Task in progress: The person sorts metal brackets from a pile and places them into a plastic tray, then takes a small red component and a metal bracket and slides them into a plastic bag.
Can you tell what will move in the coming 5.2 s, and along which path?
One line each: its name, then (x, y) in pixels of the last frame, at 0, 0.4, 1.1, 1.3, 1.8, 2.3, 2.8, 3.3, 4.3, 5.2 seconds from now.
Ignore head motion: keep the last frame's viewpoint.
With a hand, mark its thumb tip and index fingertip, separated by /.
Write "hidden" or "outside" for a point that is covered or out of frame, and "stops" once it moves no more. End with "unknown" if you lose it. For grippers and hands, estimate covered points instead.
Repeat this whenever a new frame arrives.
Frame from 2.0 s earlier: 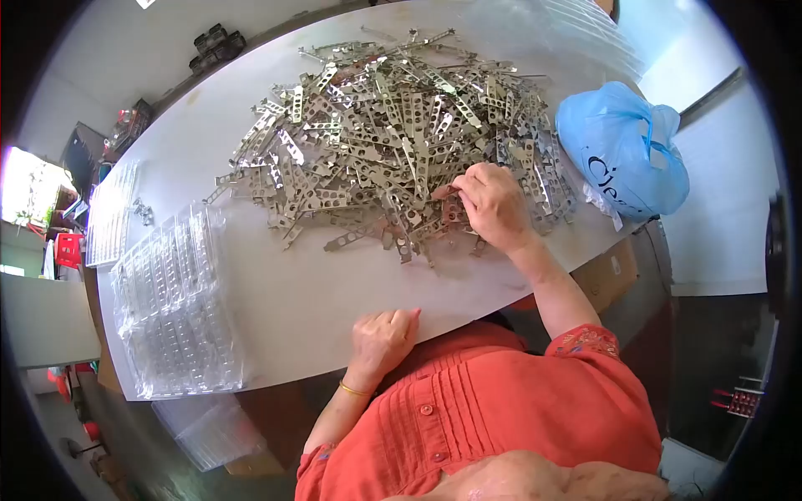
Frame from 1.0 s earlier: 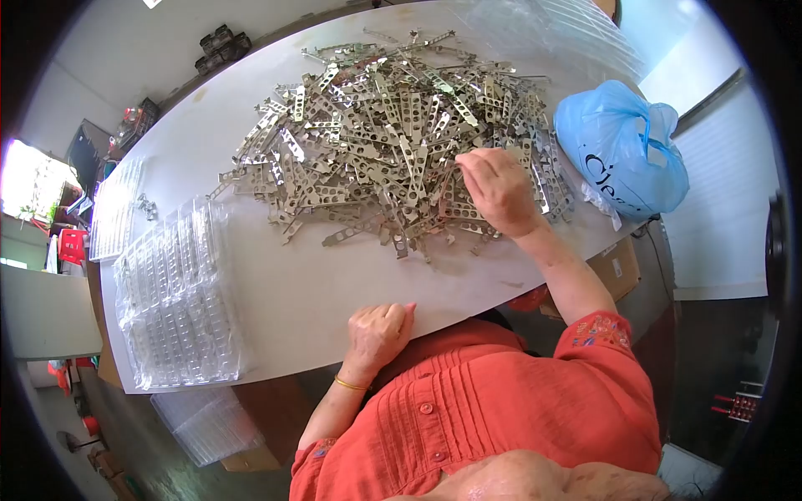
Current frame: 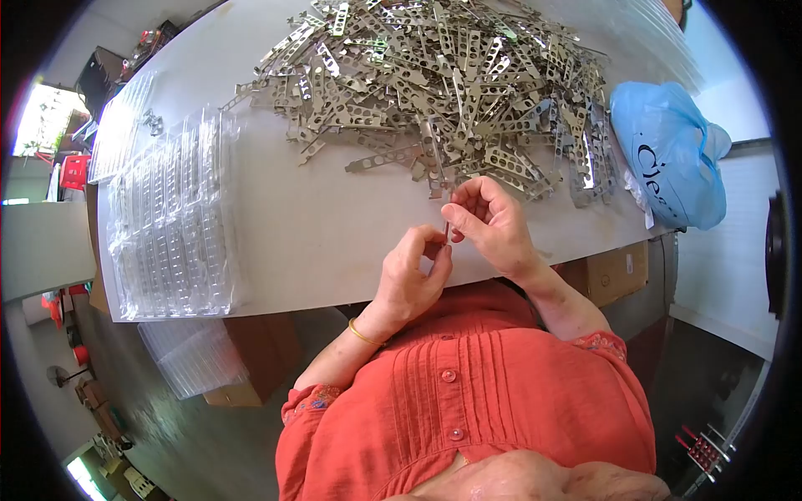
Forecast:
perforated metal bracket: (449, 220) (452, 225) (448, 231) (444, 235) stops
perforated metal bracket: hidden hidden (530, 195) (530, 195) (530, 199) (535, 187) (506, 192) (471, 240) (492, 222) (456, 233)
left hand: (448, 251)/(441, 235) (443, 244)/(447, 246) (440, 239)/(449, 239) (439, 242)/(448, 240) (439, 240)/(441, 243) (437, 238)/(441, 238) (440, 240)/(445, 240) stops
right hand: (451, 209)/(457, 202) (455, 218)/(460, 221) (450, 227)/(456, 230) (448, 232)/(453, 232) (546, 206)/(537, 193) (543, 194)/(540, 186) (518, 197)/(527, 196) (493, 246)/(495, 220) (496, 230)/(498, 224) (462, 242)/(463, 234)

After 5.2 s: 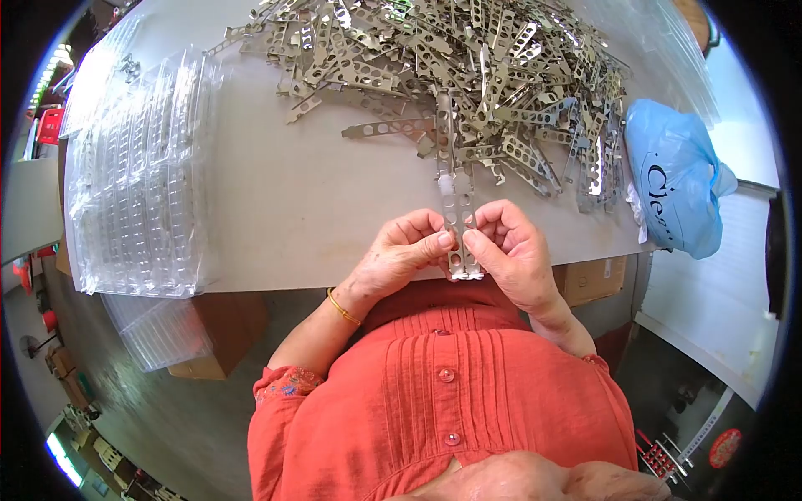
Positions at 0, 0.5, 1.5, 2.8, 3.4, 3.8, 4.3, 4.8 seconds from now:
perforated metal bracket: (451, 227) (450, 227) (450, 229) (457, 246) (469, 265) (446, 239) (446, 227) (442, 228)
perforated metal bracket: (467, 225) (467, 225) (467, 229) (473, 252) (481, 253) (501, 242) (490, 227) (456, 226)
left hand: (447, 235)/(452, 237) (447, 233)/(451, 237) (447, 233)/(451, 239) (450, 247)/(451, 249) (475, 270)/(474, 259) (458, 243)/(450, 196) (441, 223)/(445, 217) (436, 221)/(443, 219)
right hand: (472, 236)/(474, 227) (471, 237)/(473, 227) (471, 239)/(473, 231) (478, 237)/(479, 232) (482, 251)/(486, 247) (501, 244)/(502, 247) (492, 219)/(491, 215) (461, 216)/(462, 214)

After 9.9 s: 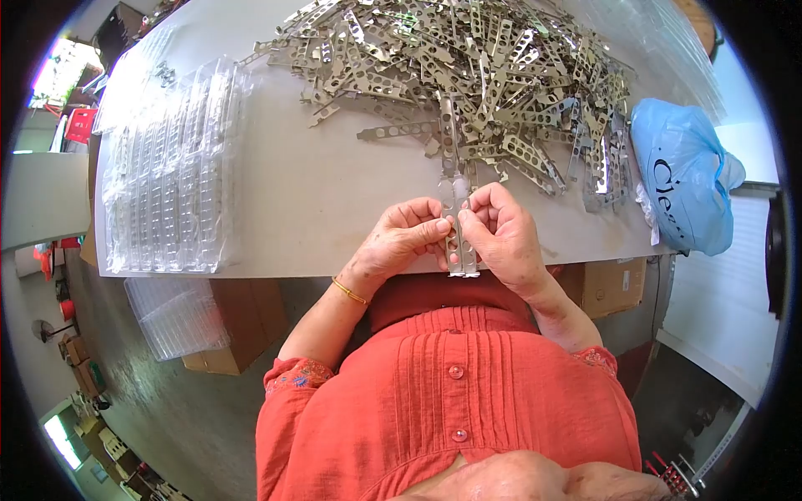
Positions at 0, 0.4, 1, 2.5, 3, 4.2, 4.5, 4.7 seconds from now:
perforated metal bracket: (450, 229) (450, 226) (456, 236) (454, 230) (445, 232) (480, 217) stops
perforated metal bracket: (465, 228) (467, 225) (468, 216) (456, 231) (447, 233) (483, 219) stops
left hand: (445, 221)/(449, 221) (444, 217)/(448, 219) (452, 234)/(451, 232) (443, 217)/(444, 219) (436, 220)/(436, 225) (462, 249)/(455, 205) (459, 233)/(460, 224) (453, 231)/(456, 224)
right hand: (467, 214)/(472, 215) (471, 212)/(474, 211) (472, 201)/(474, 200) (457, 224)/(465, 223) (449, 224)/(457, 221) (510, 207)/(517, 194) (498, 215)/(508, 201) (501, 213)/(510, 194)

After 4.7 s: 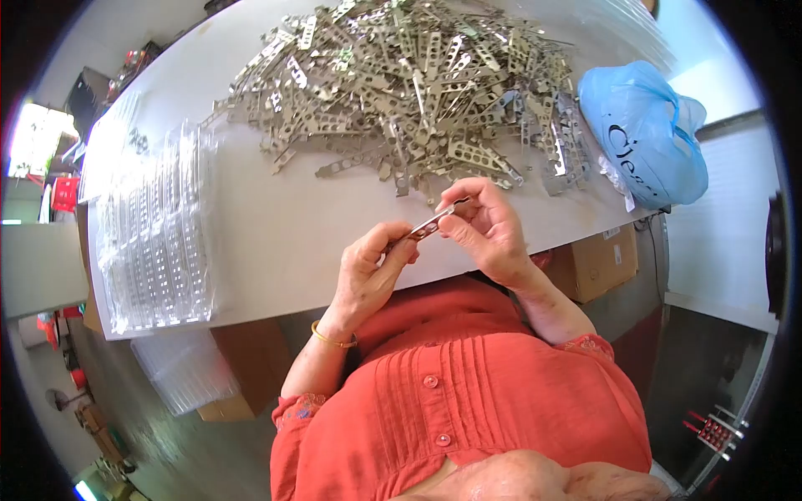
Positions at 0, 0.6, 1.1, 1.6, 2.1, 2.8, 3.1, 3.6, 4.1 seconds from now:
blue plastic shopping bag: (644, 133) (644, 133) (644, 133) (640, 124) (646, 125) (646, 125) (645, 125) (646, 125) (660, 126)
left hand: (411, 244)/(414, 237) (424, 237)/(432, 231) (416, 236)/(420, 234) (409, 241)/(413, 239) stops
right hand: (448, 218)/(453, 199) (453, 234)/(455, 218) (702, 122)/(700, 122) (665, 115)/(674, 112) (663, 98)/(663, 101) (675, 94)/(676, 101) (653, 101)/(654, 104) (653, 93)/(654, 96) (722, 109)/(712, 105)

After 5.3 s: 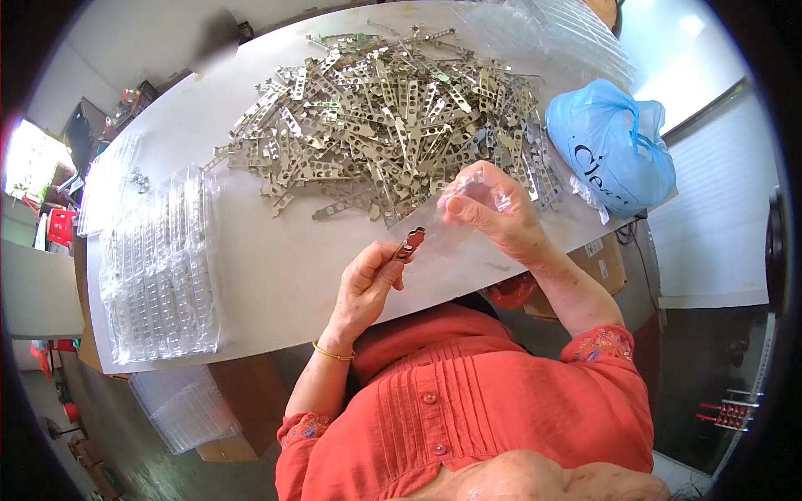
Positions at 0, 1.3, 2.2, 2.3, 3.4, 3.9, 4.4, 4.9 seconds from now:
perforated metal bracket: (402, 253) (370, 249) (375, 262) (375, 263) (377, 272) (368, 259) stops
perforated metal bracket: (403, 253) (371, 249) (376, 262) (376, 263) (378, 272) (369, 259) stops
small clear plastic bag: (454, 207) (439, 195) (400, 276) (400, 280) (437, 216) (417, 226) (423, 220) (430, 212)
left hand: (404, 263)/(412, 257) (374, 260)/(379, 252) (377, 269)/(387, 267) (377, 269)/(387, 266) (380, 278)/(392, 278) (371, 266)/(380, 263) (369, 268)/(378, 264) (363, 265)/(370, 257)
right hand: (458, 201)/(457, 199) (490, 172)/(497, 165) (425, 315)/(429, 297) (429, 301)/(435, 280) (460, 192)/(455, 186) (441, 215)/(431, 209) (450, 201)/(442, 194) (453, 202)/(445, 201)

